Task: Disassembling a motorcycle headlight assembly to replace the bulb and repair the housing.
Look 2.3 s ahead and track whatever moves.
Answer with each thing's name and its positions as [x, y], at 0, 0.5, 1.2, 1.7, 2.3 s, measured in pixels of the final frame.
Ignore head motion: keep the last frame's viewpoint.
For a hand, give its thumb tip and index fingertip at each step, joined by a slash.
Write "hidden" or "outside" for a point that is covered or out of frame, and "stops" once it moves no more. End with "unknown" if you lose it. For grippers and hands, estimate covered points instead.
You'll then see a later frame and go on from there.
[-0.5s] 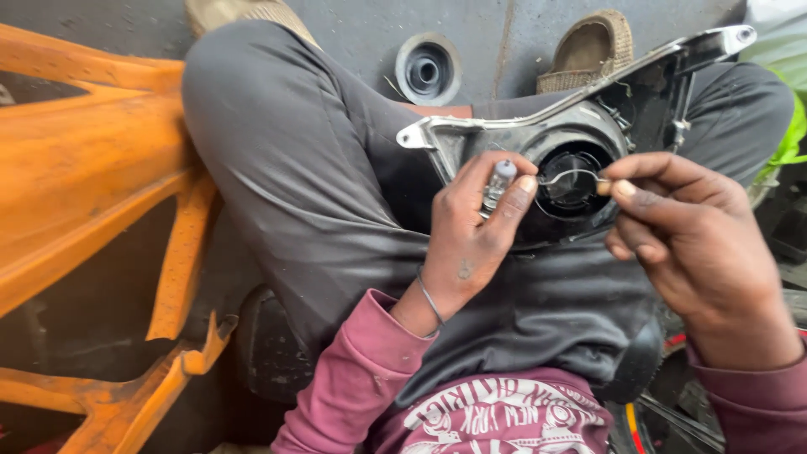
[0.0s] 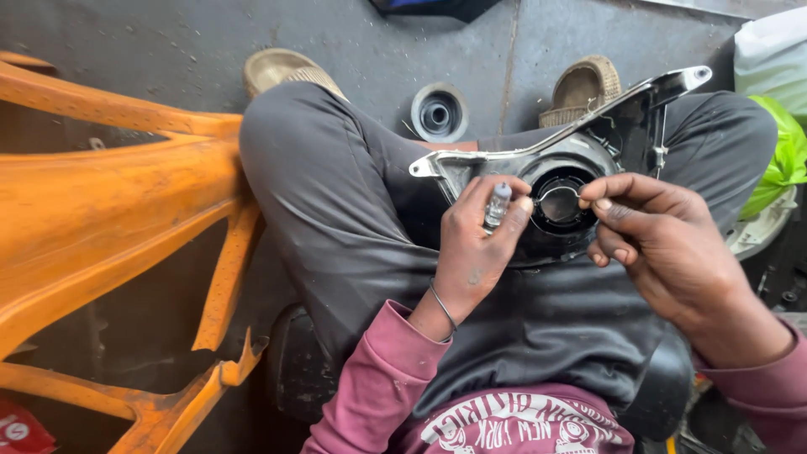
halogen headlight bulb: [497, 207] [531, 229] [505, 222] stops
wire retaining clip: [559, 190] [561, 208] [567, 212] [560, 218] [546, 213]
left hand: [528, 202]/[522, 188] [542, 224]/[547, 200] [548, 214]/[540, 187] [538, 208]/[533, 192] [528, 210]/[530, 193]
right hand: [602, 204]/[584, 199] [587, 236]/[588, 228] [595, 224]/[599, 202] [582, 228]/[585, 212] [568, 229]/[571, 211]

